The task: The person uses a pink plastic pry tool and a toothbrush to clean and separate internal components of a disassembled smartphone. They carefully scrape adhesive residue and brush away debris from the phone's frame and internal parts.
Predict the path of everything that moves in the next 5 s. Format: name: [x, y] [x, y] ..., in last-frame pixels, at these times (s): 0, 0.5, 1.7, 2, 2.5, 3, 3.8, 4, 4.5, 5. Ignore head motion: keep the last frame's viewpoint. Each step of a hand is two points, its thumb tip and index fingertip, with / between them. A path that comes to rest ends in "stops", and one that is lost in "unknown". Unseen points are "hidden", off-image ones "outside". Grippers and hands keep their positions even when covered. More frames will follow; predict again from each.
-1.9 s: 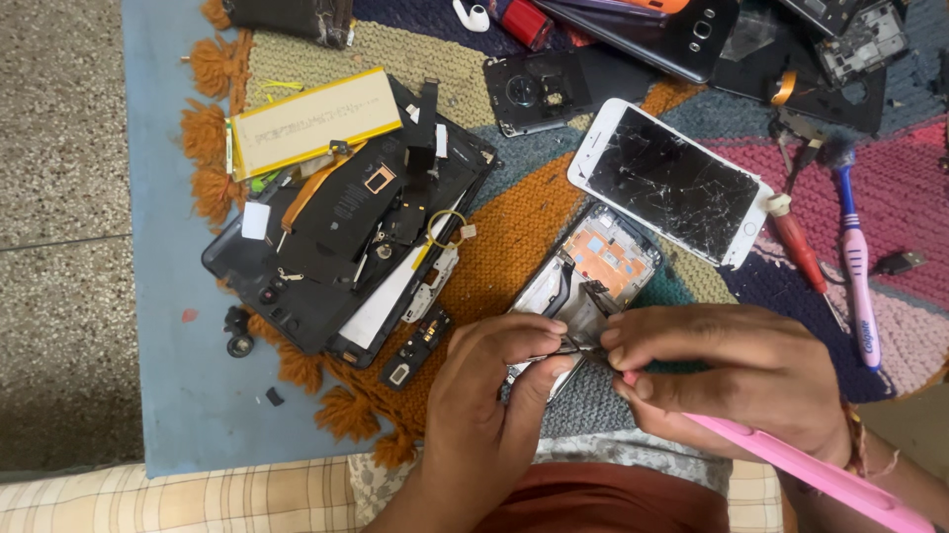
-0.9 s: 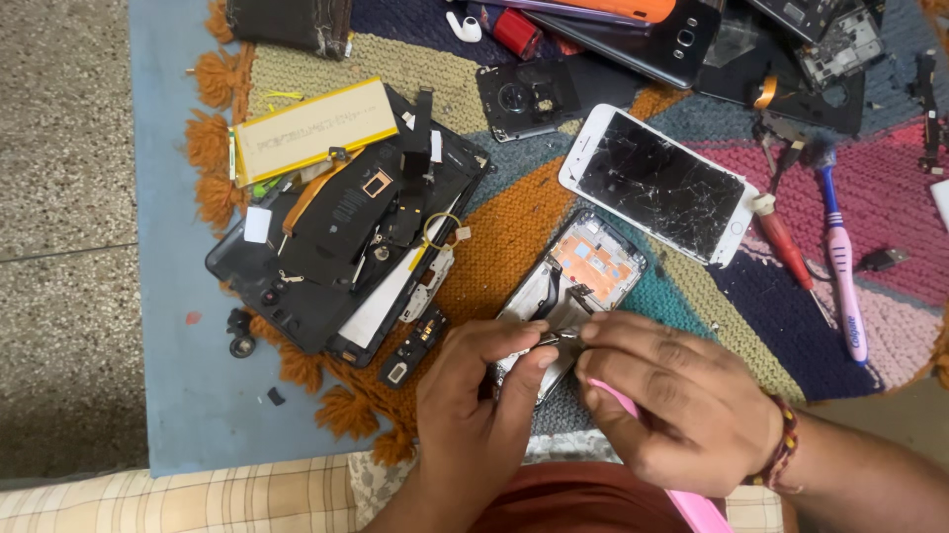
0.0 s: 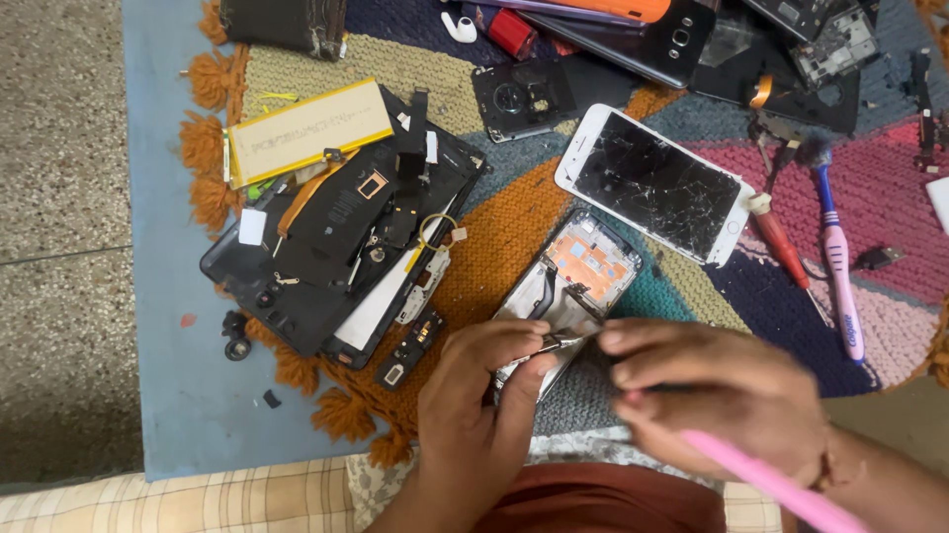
pink utility knife: [759, 474] [803, 408] hidden hidden hidden [882, 231] [843, 222] stops
red-handled screwdriver: [784, 252] [784, 252] [784, 252] [784, 252] [784, 252] [784, 252] [889, 365] [763, 418] [694, 420] [693, 412]
phone circuit board: [558, 339] [563, 335] [559, 336] [561, 335] [563, 339] [564, 336] [580, 333] [583, 329] [583, 324] [580, 321]
left hand: [545, 359]/[530, 340] [559, 367]/[546, 347] [564, 367]/[543, 343] [565, 369]/[544, 344] [567, 371]/[542, 354] [569, 362]/[547, 347] [578, 366]/[569, 315] stops
right hand: [619, 420]/[630, 405] [671, 357]/[691, 343] outside outside outside [843, 249]/[866, 243] [802, 320]/[820, 322] [700, 397]/[717, 392] [614, 397]/[641, 393] [607, 389]/[637, 387]

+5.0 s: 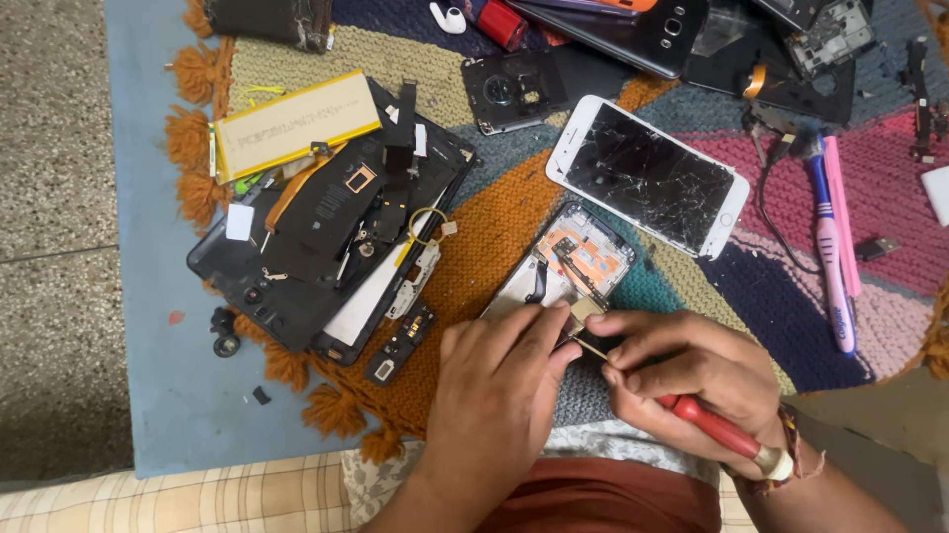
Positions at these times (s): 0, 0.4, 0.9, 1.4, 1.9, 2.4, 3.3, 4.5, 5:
red-handled screwdriver: [690, 410] [693, 405] [695, 408] [692, 411] [669, 439] [660, 446] [656, 441] [626, 442] [624, 446]
phone circuit board: [575, 318] [576, 319] [575, 321] [574, 321] [567, 324] [568, 326] [565, 324] [564, 336] [565, 335]
left hand: [572, 359]/[562, 307] [573, 358]/[559, 310] [572, 357]/[558, 312] [570, 357]/[559, 311] [567, 358]/[549, 313] [569, 361]/[551, 324] [566, 363]/[555, 337] [566, 364]/[554, 349] [567, 367]/[554, 349]
right hand: [603, 386]/[633, 384] [610, 379]/[640, 379] [609, 376]/[638, 380] [606, 380]/[635, 382] [603, 413]/[608, 395] [598, 407]/[622, 402] [590, 401]/[599, 389] [591, 398]/[607, 409] [586, 393]/[619, 424]

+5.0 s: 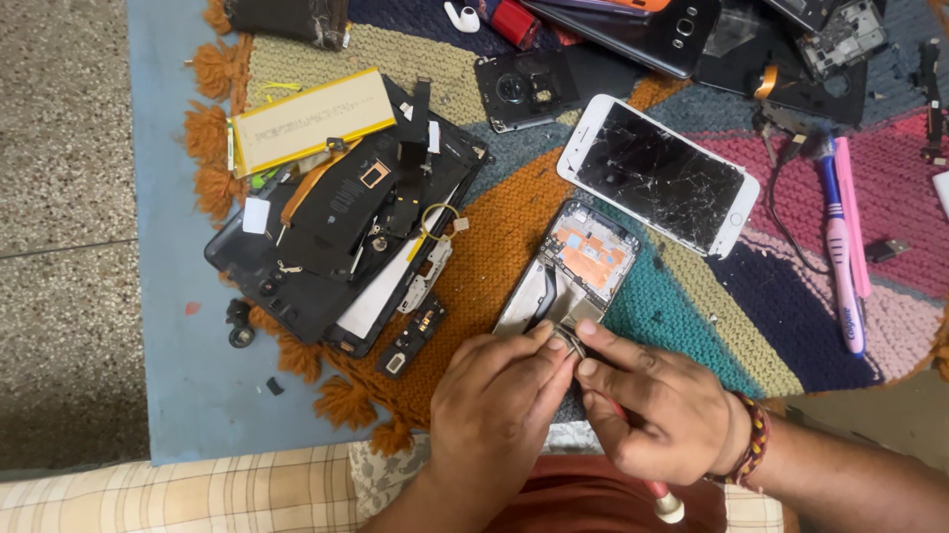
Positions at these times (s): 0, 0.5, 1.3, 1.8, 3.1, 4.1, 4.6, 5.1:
red-handled screwdriver: [630, 441] [674, 450] [749, 399] [761, 383] [676, 273] stops
phone circuit board: [571, 330] [571, 326] [576, 325] [577, 332] [589, 339] [592, 346] stops
left hand: [573, 362]/[560, 344] [571, 357]/[556, 338] [573, 363]/[572, 321] [572, 362]/[556, 325] [575, 366]/[567, 330] [562, 376]/[573, 370] [568, 372]/[579, 347] [594, 379]/[578, 337]
right hand: [592, 390]/[624, 420] [602, 404]/[616, 405] [667, 347]/[686, 337] [674, 351]/[689, 325] [644, 338]/[655, 296] [636, 350]/[638, 333] [640, 339]/[638, 286] [649, 324]/[638, 255]

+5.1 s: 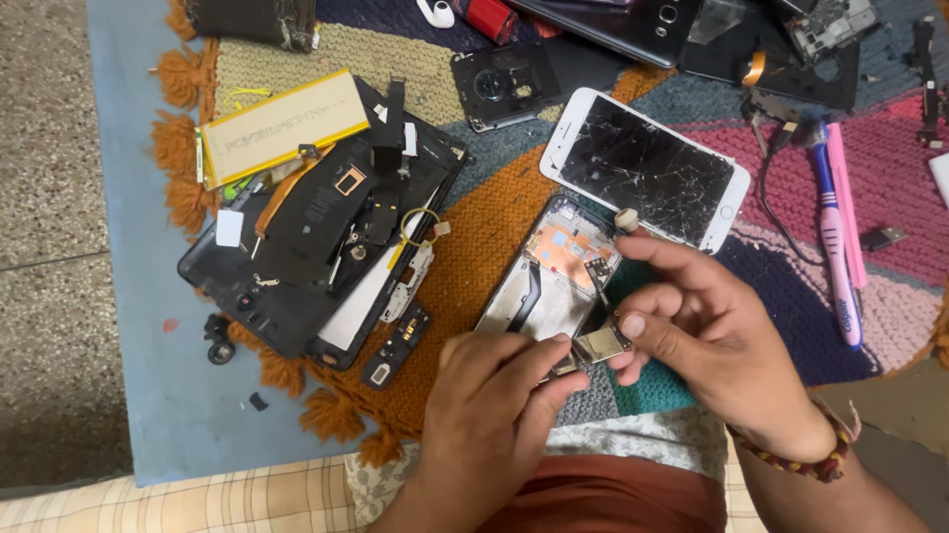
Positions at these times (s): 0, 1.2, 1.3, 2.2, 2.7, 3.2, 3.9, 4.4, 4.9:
pink utility knife: [847, 204] [847, 204] [847, 204] [844, 207] [894, 190] [840, 338] [753, 360] [738, 369] [736, 355]
phone circuit board: [584, 351] [569, 330] [569, 331] [571, 330] [572, 329] [572, 332] [555, 352] stops
left hand: [580, 384]/[563, 342] [561, 352]/[549, 322] [561, 352]/[548, 322] [561, 352]/[549, 312] [563, 352]/[551, 314] [566, 354]/[554, 315] [565, 373]/[537, 350] [562, 374]/[536, 351] [557, 375]/[538, 354]
right hand: [637, 323]/[624, 252] [828, 252]/[852, 227] [828, 256]/[843, 230] [870, 239]/[875, 230] [884, 231]/[905, 193] [787, 350]/[819, 332] [687, 356]/[668, 343] [650, 379]/[669, 355] [645, 375]/[657, 354]

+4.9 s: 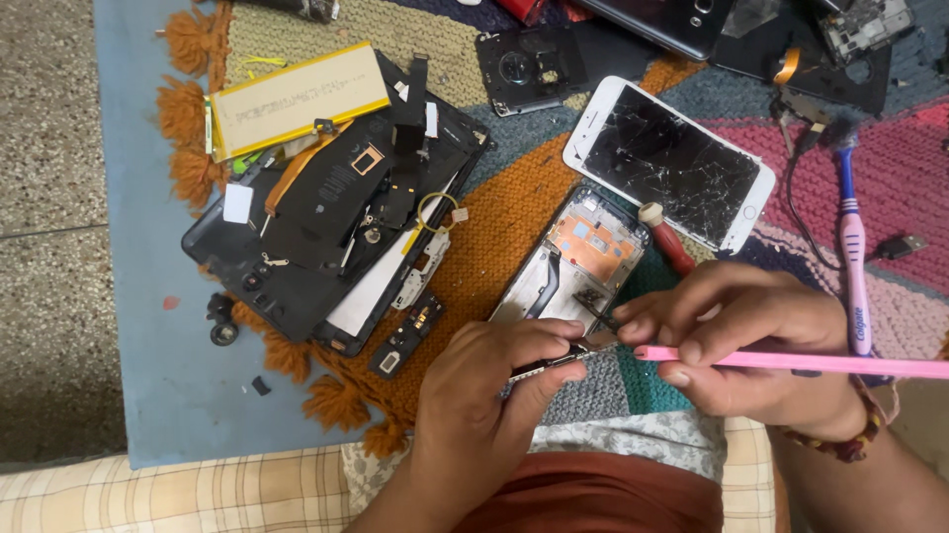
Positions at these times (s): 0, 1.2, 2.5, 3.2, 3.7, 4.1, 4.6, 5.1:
pink utility knife: [808, 363] [751, 448] [842, 406] [662, 371] [628, 362] [637, 396] [647, 386] [649, 352]
phone circuit board: [575, 351] [561, 355] [579, 352] [576, 361] [581, 353] [595, 351] [593, 352] [580, 343]
left hand: [574, 370]/[556, 349] [564, 366]/[549, 348] [552, 380]/[571, 362] [545, 382]/[557, 356] [579, 421]/[566, 323] [595, 432]/[580, 344] [591, 426]/[577, 342] [581, 418]/[567, 330]
right hand: [664, 375]/[680, 354] [640, 432]/[656, 417] [749, 360]/[715, 370] [588, 380]/[610, 306] [589, 359]/[600, 295] [595, 361]/[609, 290] [603, 353]/[609, 288] [593, 380]/[611, 285]

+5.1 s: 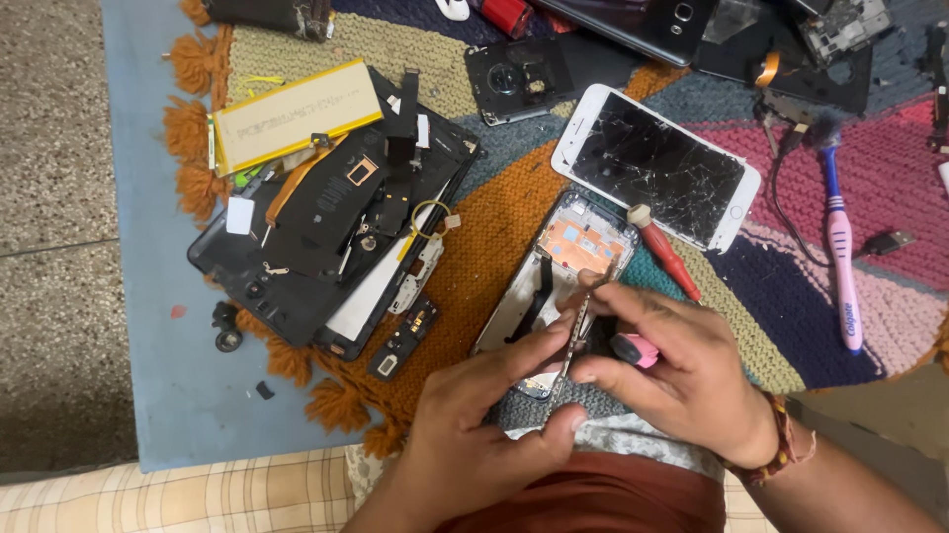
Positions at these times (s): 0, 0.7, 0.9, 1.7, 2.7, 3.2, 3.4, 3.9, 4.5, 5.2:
pink utility knife: [638, 351] [742, 280] [743, 254] [686, 231] [686, 231] [686, 231] [686, 231] [686, 231] [684, 237] [724, 222]
phone circuit board: [572, 343] [568, 327] [570, 328] [567, 352] [573, 351] [574, 335] [575, 334] [575, 333] [573, 324] [575, 331]
left hand: [575, 417]/[558, 331] [544, 369]/[534, 302] [545, 368]/[536, 300] [571, 378]/[569, 319] [572, 378]/[564, 323] [573, 363]/[562, 334] [574, 362]/[563, 333] [573, 364]/[560, 338] [572, 359]/[566, 338] [563, 353]/[559, 335]
right hand: [587, 380]/[601, 287] [665, 315]/[669, 281] [694, 274]/[711, 231] [583, 356]/[604, 344] [583, 362]/[616, 367] [640, 327]/[635, 316] [684, 307]/[685, 299] [712, 283]/[724, 274] [704, 284]/[718, 264] [727, 285]/[728, 245]

